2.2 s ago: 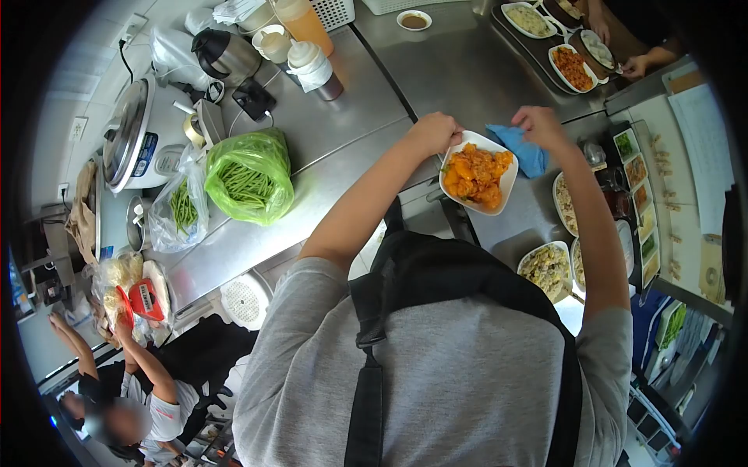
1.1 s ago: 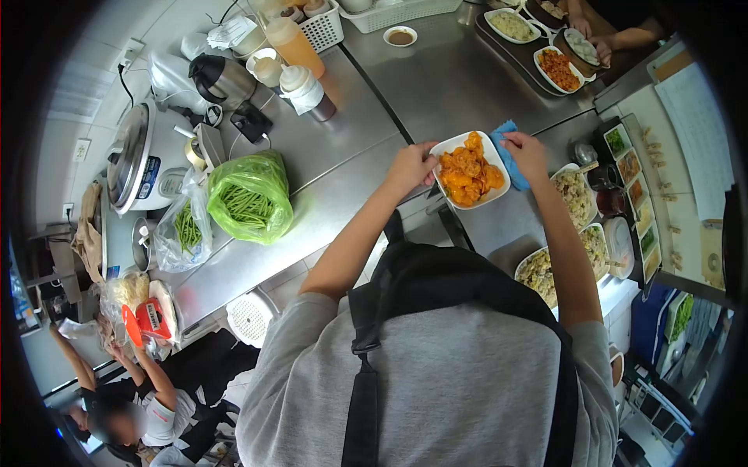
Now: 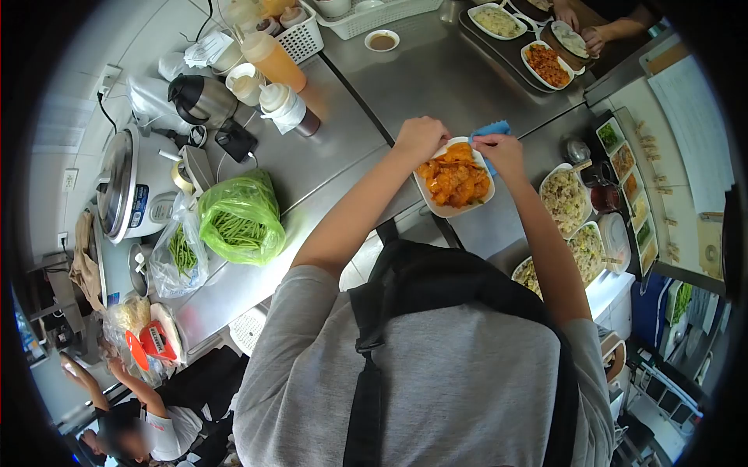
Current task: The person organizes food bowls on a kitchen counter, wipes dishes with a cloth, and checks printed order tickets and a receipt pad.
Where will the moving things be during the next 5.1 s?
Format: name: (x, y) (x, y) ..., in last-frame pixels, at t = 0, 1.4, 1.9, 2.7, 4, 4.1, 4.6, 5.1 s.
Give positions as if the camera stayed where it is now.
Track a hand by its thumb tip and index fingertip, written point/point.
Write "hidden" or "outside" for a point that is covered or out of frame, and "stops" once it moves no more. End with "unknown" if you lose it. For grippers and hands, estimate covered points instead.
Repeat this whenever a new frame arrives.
white square bowl of orange glazed food: (455, 177) (451, 184) (452, 181) (452, 181) (455, 179) (453, 176) (455, 177) (445, 164)
blue cleaning cloth: (491, 138) (488, 166) (499, 169) (489, 161) (506, 180) (502, 175) (461, 136) (491, 179)
left hand: (445, 142)/(447, 140) (426, 162)/(423, 153) (419, 175)/(411, 171) (419, 163)/(419, 153) (419, 169)/(419, 163) (417, 162)/(416, 158) (457, 134)/(451, 122) (419, 138)/(418, 121)
right hand: (476, 144)/(478, 140) (492, 166)/(497, 163) (502, 182)/(506, 174) (480, 158)/(485, 153) (510, 190)/(513, 177) (506, 192)/(506, 177) (454, 128)/(450, 126) (497, 175)/(487, 168)

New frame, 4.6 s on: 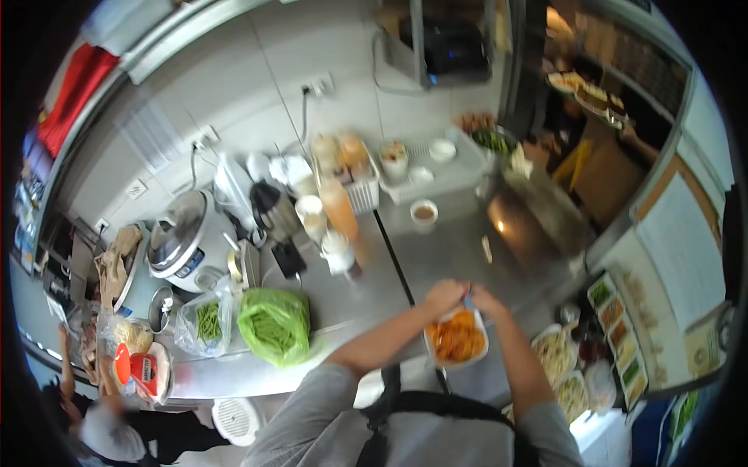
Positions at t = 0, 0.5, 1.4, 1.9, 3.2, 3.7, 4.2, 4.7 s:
white square bowl of orange glazed food: (456, 337) (451, 326) (469, 317) stops
blue cleaning cloth: (470, 304) (488, 339) (468, 373) (462, 374) (398, 359) (399, 357) (508, 354) (517, 343)
left hand: (464, 303)/(462, 293) (434, 303)/(437, 289) (463, 383)/(460, 370) (447, 380)/(456, 358) (377, 345)/(394, 350) (392, 360)/(399, 357) (298, 27)/(287, 1) (296, 12)/outside
right hand: (465, 297)/(463, 294) (493, 337)/(486, 332) (469, 380)/(472, 374) (470, 383)/(473, 375) (401, 359)/(396, 346) (394, 357)/(402, 341) (501, 351)/(514, 344) (510, 342)/(523, 339)

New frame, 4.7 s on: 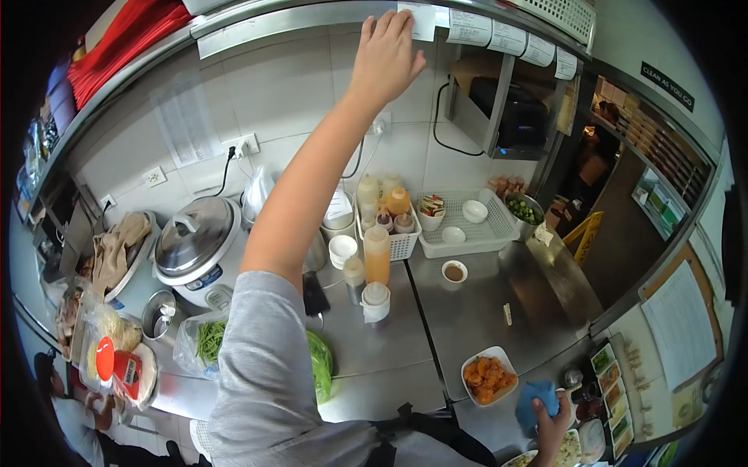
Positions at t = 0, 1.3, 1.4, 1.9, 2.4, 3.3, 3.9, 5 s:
white square bowl of orange glazed food: (490, 376) (479, 386) (477, 385) (443, 368) (483, 405) (499, 408) stops
blue cleaning cloth: (536, 403) hidden hidden (485, 357) stops
wooden clothespin: (507, 314) (507, 314) (507, 314) (507, 314) (508, 299) (651, 402) (653, 407) hidden
left hand: (419, 50)/(410, 18) (454, 375)/(459, 370) (448, 374)/(456, 368) (411, 370)/(418, 365) (456, 400)/(460, 388) (476, 372)/(476, 359) (452, 390)/(453, 382) (467, 404)/(467, 398)
right hand: (537, 403)/(547, 400) (508, 385)/(494, 375) (501, 370)/(483, 364) (520, 324)/(528, 321) (519, 314)/(524, 297) (652, 404)/(656, 397) (658, 410)/(663, 405) (649, 402)/(654, 398)

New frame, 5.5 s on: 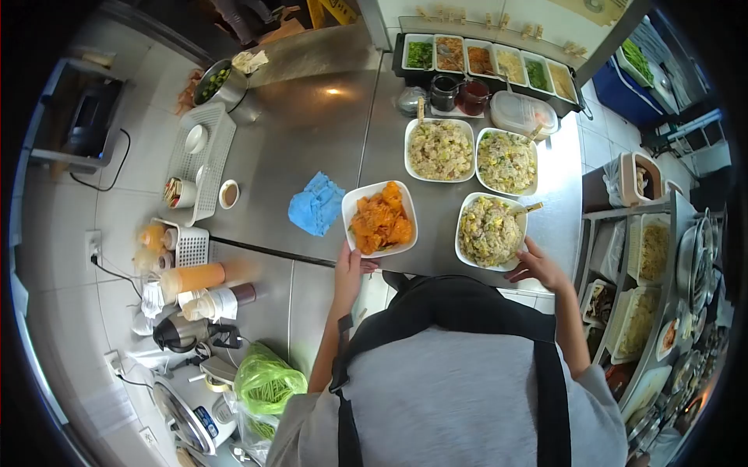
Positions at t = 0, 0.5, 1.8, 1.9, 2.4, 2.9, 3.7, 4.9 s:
white square bowl of orange glazed food: (380, 219) (426, 220) (425, 213) stops
blue cleaning cloth: (317, 204) (317, 204) (317, 204) (317, 204) (317, 204) (317, 204) (317, 204) (306, 170)
white square bowl of brown chicken pieces: (666, 337) (666, 337) (663, 339) (662, 339) (663, 344) (658, 274) (273, 294) (302, 233)
left hand: (357, 249)/(357, 236) (390, 240)/(387, 223) (345, 191)/(336, 184) (370, 188)/(361, 180) (380, 188)/(369, 181) (319, 158)/(310, 150) (296, 316)/(277, 301) (49, 310)/(31, 306)
right hand: (523, 250)/(520, 231) (525, 254)/(522, 237) (657, 356)/(655, 354) (657, 360)/(653, 360) (655, 357)/(654, 353) (654, 309)/(660, 297) (319, 266)/(306, 249) (313, 174)/(308, 171)

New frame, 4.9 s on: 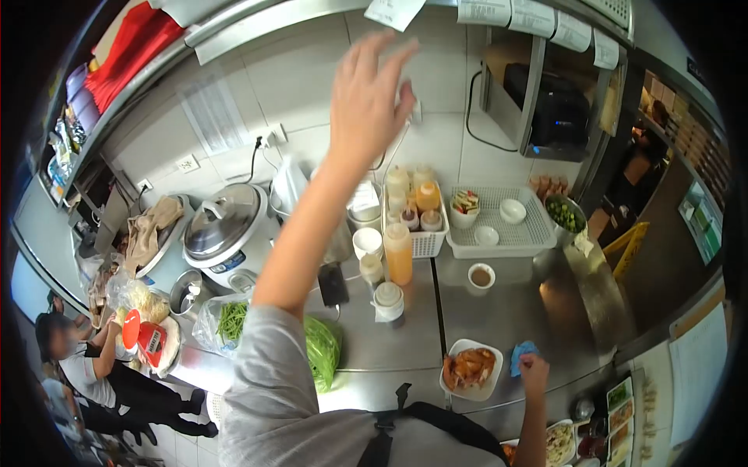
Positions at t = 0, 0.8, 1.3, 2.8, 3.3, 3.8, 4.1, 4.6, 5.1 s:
blue cleaning cloth: (522, 356) (524, 357) (489, 333) (510, 362) (497, 385) (453, 405) (414, 389) (390, 362) (390, 354)
dark sauce squeeze bottle wrapped in white paper: (388, 304) (388, 304) (388, 304) (388, 304) (388, 304) (388, 304) (388, 304) (392, 300) (517, 360)
left hand: (403, 90)/(416, 54) (460, 171)/(464, 143) (462, 343)/(460, 346) (463, 347)/(463, 346) (442, 357)/(442, 353) (451, 378)/(452, 381) (421, 367)/(421, 365) (389, 376)/(392, 357) (381, 362)/(382, 352)
right hand: (521, 365)/(523, 360) (523, 361)/(529, 360) (481, 341)/(483, 339) (498, 377)/(507, 376) (487, 389)/(497, 390) (461, 401)/(454, 402) (424, 377)/(421, 379) (379, 312)/(398, 291) (509, 373)/(521, 350)

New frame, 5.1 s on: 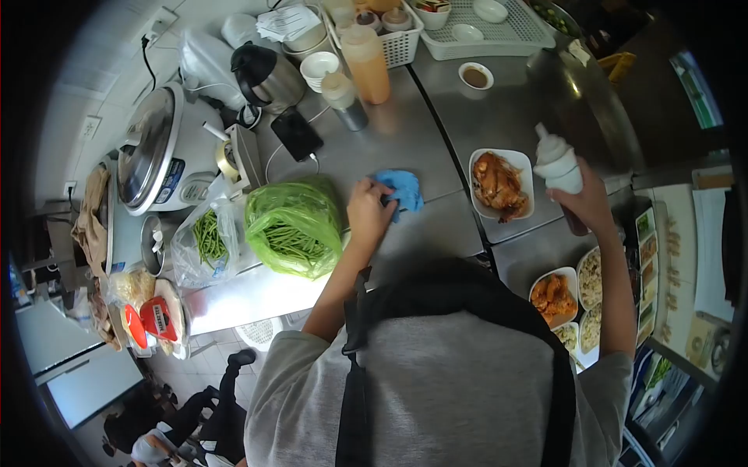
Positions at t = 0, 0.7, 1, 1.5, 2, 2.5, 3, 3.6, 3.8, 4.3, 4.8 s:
blue cleaning cloth: (399, 191) (393, 191) (394, 189) (381, 194) (380, 191) (376, 145) (390, 187) (390, 197) (401, 216) (389, 197) (362, 192)
dark sauce squeeze bottle wrapped in white paper: (562, 175) (570, 206) (598, 182) (564, 146) (514, 116) (429, 120) (413, 115) (384, 100) stops
left hand: (392, 204)/(389, 192) (414, 206)/(403, 184) (406, 203)/(402, 185) (400, 210)/(396, 194) (393, 196)/(387, 183) (399, 157)/(392, 126) (378, 178)/(393, 177) (382, 184)/(403, 182) (398, 200)/(412, 196) (376, 184)/(394, 185) (355, 105)/(317, 86)
right hand: (557, 193)/(564, 162) (572, 218)/(564, 187) (579, 206)/(588, 160) (594, 184)/(575, 97) (560, 145)/(521, 74) (451, 150)/(398, 92) (429, 127)/(387, 81) (402, 183)/(398, 153) (415, 220)/(396, 196) (406, 220)/(395, 205) (410, 167)/(404, 140)

